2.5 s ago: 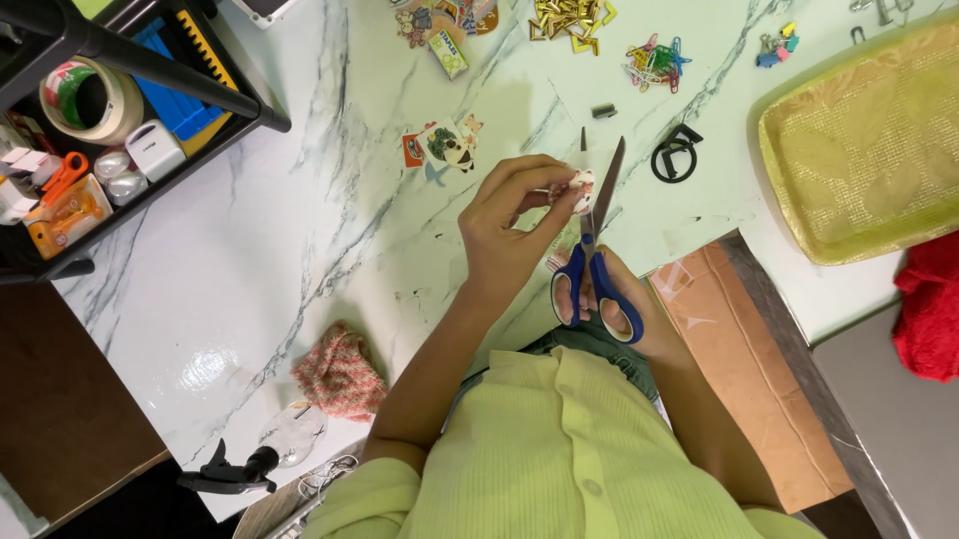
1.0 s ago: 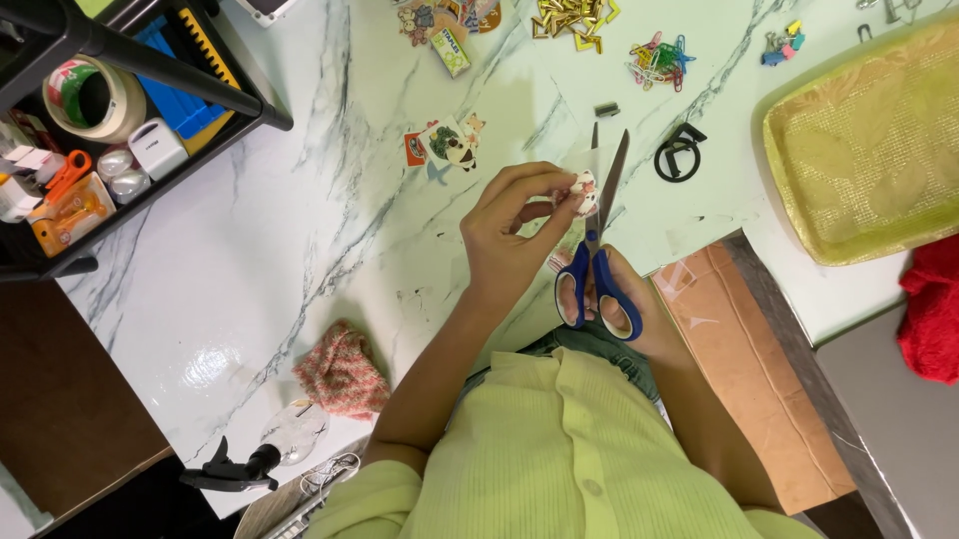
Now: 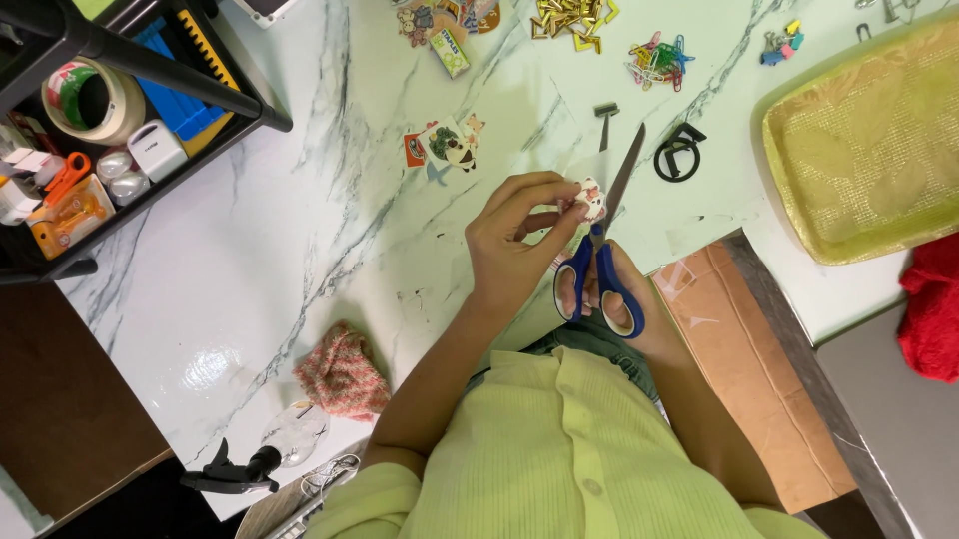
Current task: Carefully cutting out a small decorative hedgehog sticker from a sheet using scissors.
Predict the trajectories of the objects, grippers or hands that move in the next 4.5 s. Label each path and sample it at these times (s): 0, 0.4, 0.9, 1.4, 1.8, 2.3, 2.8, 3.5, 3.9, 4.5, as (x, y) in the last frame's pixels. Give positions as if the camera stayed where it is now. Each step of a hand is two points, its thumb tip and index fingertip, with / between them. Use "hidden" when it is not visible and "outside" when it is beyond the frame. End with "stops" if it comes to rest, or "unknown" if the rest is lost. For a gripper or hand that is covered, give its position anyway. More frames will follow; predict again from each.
left hand: (578, 209)/(575, 184) (573, 203)/(572, 179) (571, 192)/(567, 172) (572, 190)/(572, 171) (575, 194)/(575, 174) (575, 199)/(575, 178) (577, 207)/(576, 182) (586, 215)/(582, 191) (577, 207)/(576, 185) (575, 201)/(574, 177)
right hand: (622, 307)/(572, 270) (616, 306)/(582, 282) (613, 309)/(585, 288) (618, 313)/(586, 288) (621, 313)/(585, 288) (623, 309)/(581, 283) (624, 307)/(572, 270) (628, 308)/(569, 262) (621, 303)/(575, 265) (620, 307)/(579, 274)

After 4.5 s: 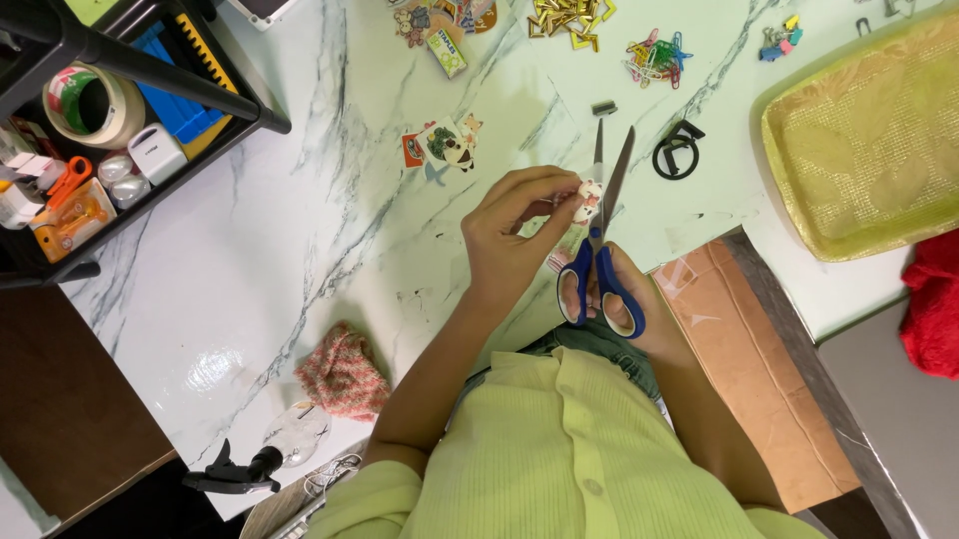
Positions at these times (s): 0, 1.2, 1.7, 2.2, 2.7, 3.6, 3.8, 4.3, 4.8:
left hand: (573, 201)/(572, 178) (574, 204)/(578, 180) (580, 203)/(578, 175) (573, 194)/(575, 170) (567, 183)/(569, 165) (576, 188)/(576, 164) (579, 194)/(579, 170) (580, 195)/(576, 168) (581, 202)/(577, 172)

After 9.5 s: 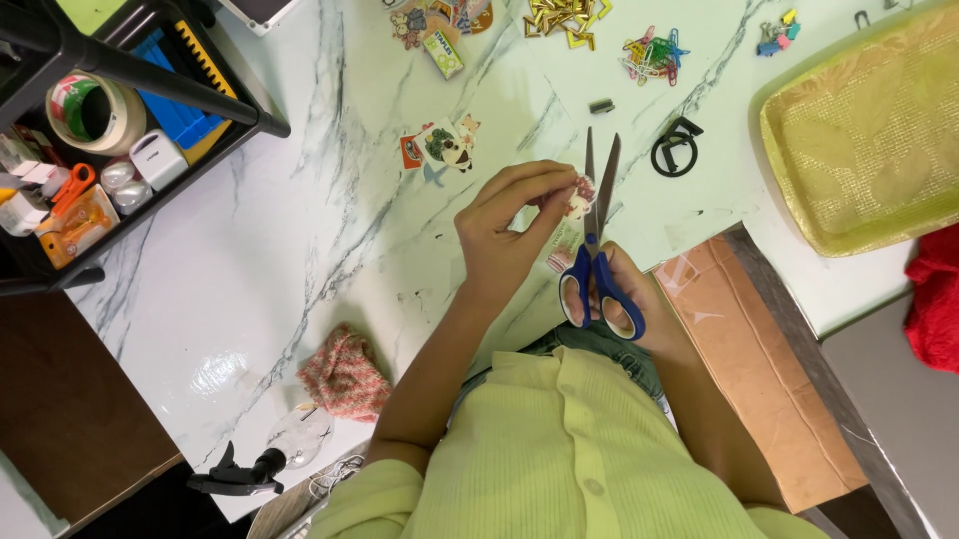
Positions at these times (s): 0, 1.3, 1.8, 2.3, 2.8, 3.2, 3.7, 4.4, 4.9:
blue-handled scissors: (590, 244) (542, 227) (564, 208) (598, 202) (607, 196) (611, 196) (619, 198) (612, 201) (611, 200)
white and pink animal sticker: (580, 199) (467, 180) (433, 134) stops
clear sticker with white lettering: hidden hidden hidden hidden (536, 209) (524, 202) hidden hidden (570, 223)
left hand: (565, 191)/(569, 170) (468, 181)/(468, 160) (515, 214)/(506, 184) (549, 237)/(548, 199) (529, 220)/(523, 208) (517, 240)/(507, 190) (560, 249)/(566, 206) (566, 247)/(576, 207) (570, 246)/(580, 215)
right hand: (618, 315)/(587, 282) (555, 274)/(538, 267) (566, 246)/(560, 246) (594, 234)/(589, 240) (602, 230)/(595, 234) (606, 227)/(598, 233) (614, 228)/(605, 235) (607, 231)/(602, 237) (606, 230)/(599, 236)

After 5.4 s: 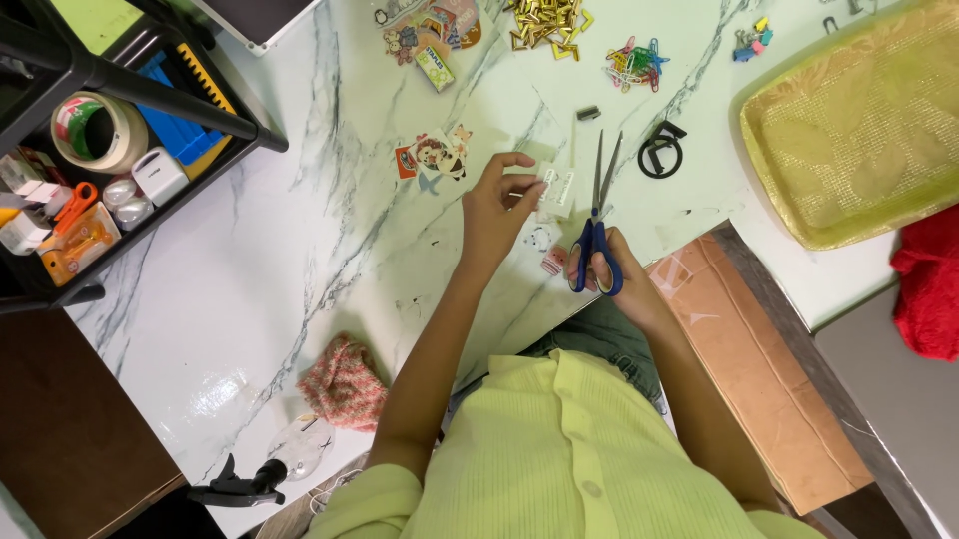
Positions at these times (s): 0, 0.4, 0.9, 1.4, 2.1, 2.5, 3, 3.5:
blue-handled scissors: (595, 217) (569, 233) (569, 232) (571, 231) (572, 233) stops
clear sticker with white lettering: (554, 189) (558, 181) (561, 177) (564, 176) (567, 178) (567, 181) (570, 185) (575, 184)
left hand: (542, 186)/(530, 165) (541, 183)/(539, 172) (547, 188)/(545, 173) (548, 188)/(545, 172) (549, 191)/(548, 171) (550, 189)/(551, 167) stops
right hand: (598, 254)/(585, 249) (575, 276)/(553, 256) (577, 280)/(556, 263) (582, 282)/(557, 261) (584, 287)/(554, 257) (586, 290)/(554, 258) (588, 292)/(552, 257) (597, 291)/(551, 256)

